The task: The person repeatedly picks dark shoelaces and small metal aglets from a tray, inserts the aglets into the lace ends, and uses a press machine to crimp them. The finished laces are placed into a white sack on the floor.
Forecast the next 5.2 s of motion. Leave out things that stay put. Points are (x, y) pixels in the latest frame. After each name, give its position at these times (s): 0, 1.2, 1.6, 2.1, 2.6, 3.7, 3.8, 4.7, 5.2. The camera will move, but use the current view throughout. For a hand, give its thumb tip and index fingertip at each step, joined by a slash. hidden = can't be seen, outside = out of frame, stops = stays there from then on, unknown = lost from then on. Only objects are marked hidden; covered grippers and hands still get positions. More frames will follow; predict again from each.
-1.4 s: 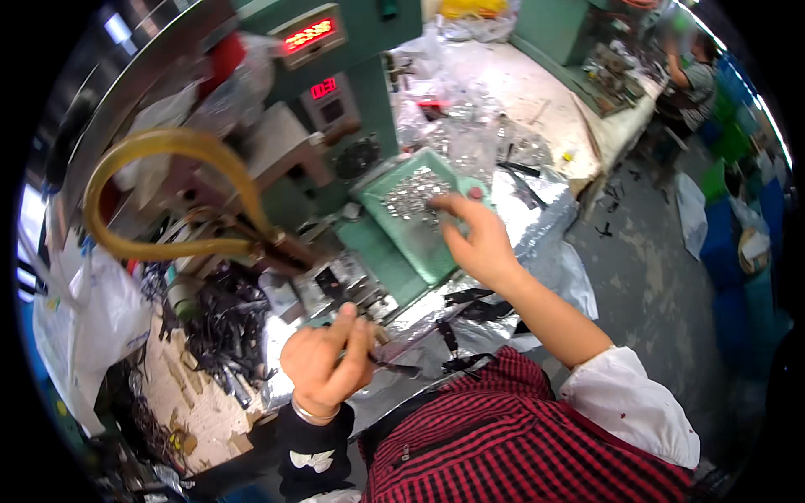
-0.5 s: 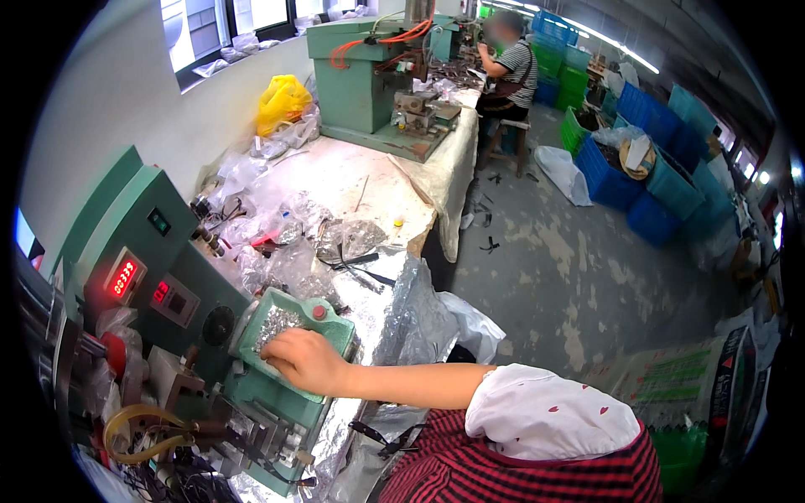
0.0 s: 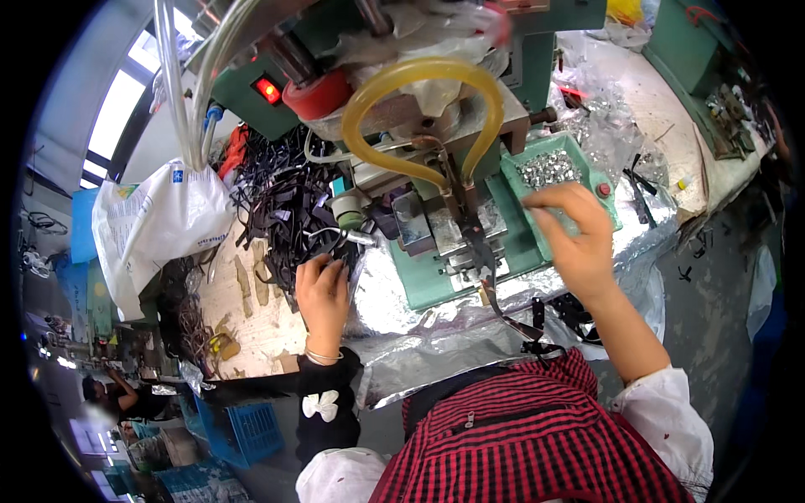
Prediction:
dark flat strip: hidden hidden hidden hidden (322, 234) (484, 287) stops
left hand: (339, 275)/(337, 268) (482, 288)/(489, 287) (471, 322)/(476, 308) (331, 249)/(323, 237) (327, 240)/(324, 232) (492, 282)/(494, 276) (494, 282)/(495, 276) (344, 231)/(341, 244) (326, 249)/(341, 250)
right hand: (538, 215)/(535, 203) (581, 190)/(576, 173) (560, 207)/(567, 203) (558, 201)/(553, 192) (519, 206)/(515, 192) (581, 199)/(579, 183) (576, 205)/(576, 193) (592, 217)/(592, 208) (483, 202)/(488, 172)

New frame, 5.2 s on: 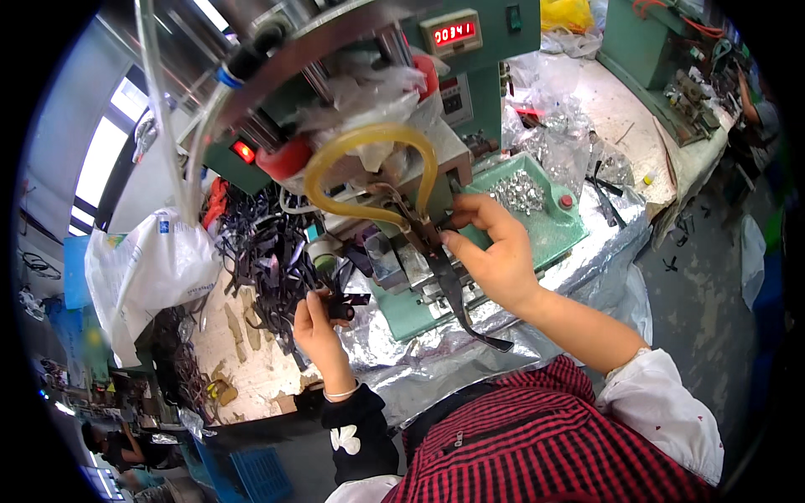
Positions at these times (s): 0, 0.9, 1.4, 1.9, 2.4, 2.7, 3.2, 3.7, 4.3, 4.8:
dark flat strip: (335, 302) (453, 311) (454, 309) (452, 309) (452, 309) (452, 309) hidden hidden hidden hidden
dark flat strip: hidden hidden hidden hidden hidden (329, 302) (442, 311) (444, 310) (438, 304) (438, 304)
left hand: (310, 290)/(324, 290) (463, 305)/(462, 299) (462, 319)/(459, 304) (326, 283)/(318, 292) (317, 286)/(314, 274) (311, 295)/(324, 300) (442, 317)/(444, 310) (450, 310)/(453, 305) (363, 378)/(370, 351) (231, 398)/(236, 368)
right hand: (448, 231)/(449, 203) (524, 222)/(517, 208) (527, 234)/(530, 229) (512, 224)/(509, 218) (477, 237)/(471, 218) (442, 242)/(449, 208) (476, 237)/(461, 206) (533, 213)/(528, 199) (516, 229)/(516, 221) (523, 241)/(522, 232)

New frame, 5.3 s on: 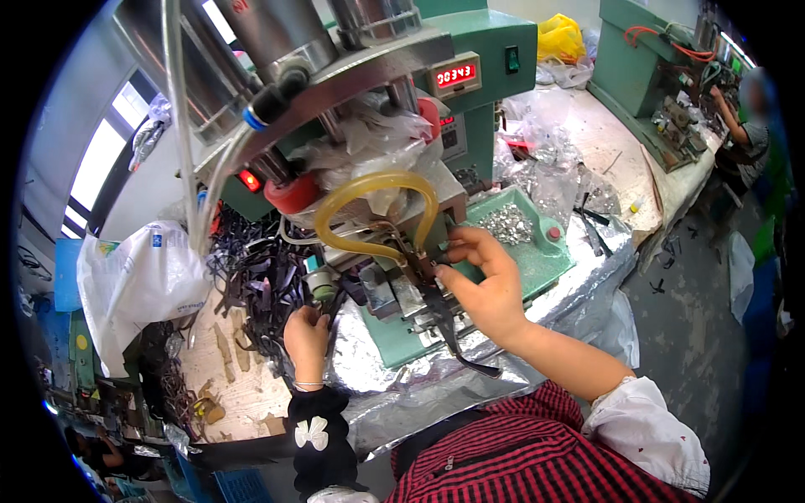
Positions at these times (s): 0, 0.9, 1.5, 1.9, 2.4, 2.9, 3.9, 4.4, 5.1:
dark flat strip: hidden hidden hidden hidden hidden (295, 338) (299, 327) (304, 369) (440, 339)
left hand: (325, 317)/(314, 318) (452, 336)/(456, 331) (371, 400)/(356, 385) (309, 315)/(303, 311) (301, 325)/(308, 319) (307, 341)/(297, 335) (323, 352)/(279, 310) (317, 375)/(319, 361) (434, 323)/(441, 318)
right hand: (438, 270)/(446, 237) (532, 236)/(524, 223) (514, 255)/(519, 253) (507, 251)/(505, 240) (457, 264)/(454, 247) (423, 269)/(427, 234) (414, 275)/(427, 225) (492, 262)/(481, 229) (513, 242)/(514, 235)

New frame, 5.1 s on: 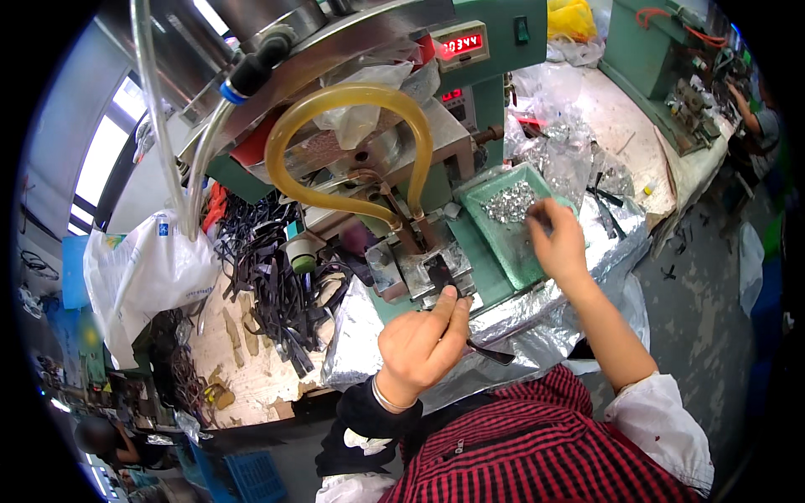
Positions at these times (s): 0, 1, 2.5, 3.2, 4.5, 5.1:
dark flat strip: (458, 321) (476, 311) hidden hidden hidden hidden
dark flat strip: hidden hidden (461, 323) (501, 322) stops
dark flat strip: hidden hidden hidden hidden (288, 317) (457, 324)
left hand: (454, 304)/(462, 299) (308, 267)/(298, 271) (466, 320)/(463, 319) (362, 390)/(363, 386) (283, 308)/(290, 307) (457, 324)/(463, 322)
right hand: (531, 223)/(532, 215) (512, 220)/(507, 212) (499, 223)/(502, 173) (548, 235)/(551, 227) (438, 257)/(450, 214) (541, 221)/(534, 205)

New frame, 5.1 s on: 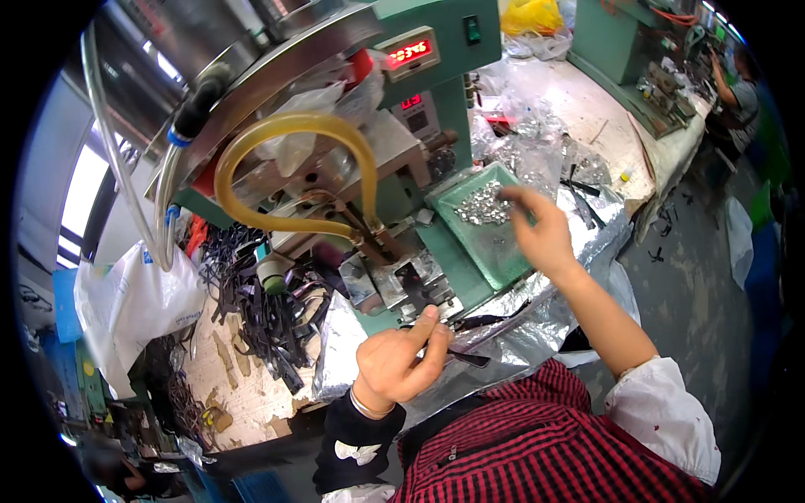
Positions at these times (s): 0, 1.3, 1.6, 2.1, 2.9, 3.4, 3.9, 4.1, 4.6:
dark flat strip: (434, 329) (490, 324) stops
dark flat strip: hidden hidden (296, 313) (333, 312) (293, 324) (257, 370) (291, 328) (273, 306) (429, 325)
left hand: (436, 329)/(440, 328) (270, 377)/(265, 375) (294, 311)/(291, 308) (336, 313)/(322, 308) (283, 330)/(267, 325) (254, 362)/(256, 362) (286, 317)/(278, 310) (287, 294)/(277, 289) (442, 320)/(441, 317)
right hand: (514, 219)/(507, 204) (550, 261)/(546, 249) (428, 248)/(425, 225) (408, 290)/(409, 225) (505, 224)/(512, 219) (512, 222)/(508, 211) (407, 266)/(413, 223) (403, 266)/(409, 224) (502, 239)/(488, 225)

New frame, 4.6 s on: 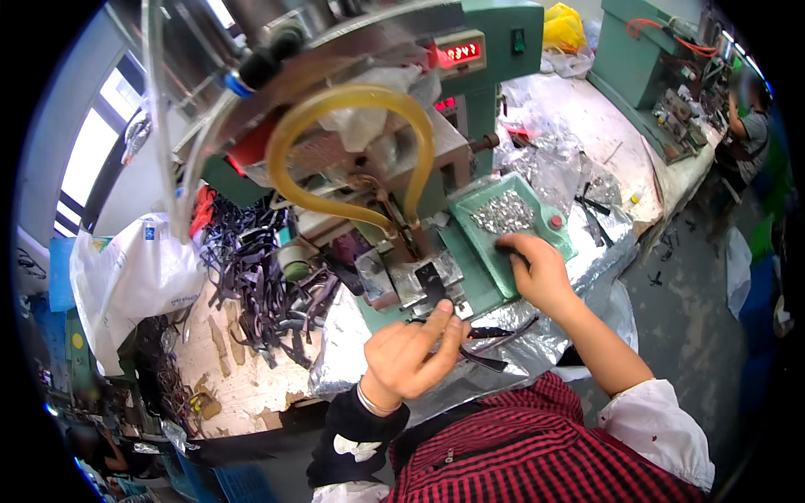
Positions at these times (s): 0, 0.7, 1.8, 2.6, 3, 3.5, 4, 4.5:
dark flat strip: hidden hidden (316, 333) (448, 329) (445, 317) (454, 332) stops
dark flat strip: hidden hidden hidden hidden hidden hidden (264, 312) (280, 320)
left hand: (455, 323)/(457, 320) (325, 406)/(318, 394) (302, 325)/(310, 328) (447, 329)/(453, 326) (447, 336)/(453, 327) (297, 355)/(298, 342) (257, 309)/(252, 296) (280, 303)/(284, 301)
right hand: (515, 249)/(503, 233) (531, 233)/(530, 227) (446, 252)/(448, 226) (532, 234)/(521, 222) (527, 254)/(528, 247) (506, 225)/(500, 217) (535, 262)/(532, 252) (431, 261)/(439, 220)

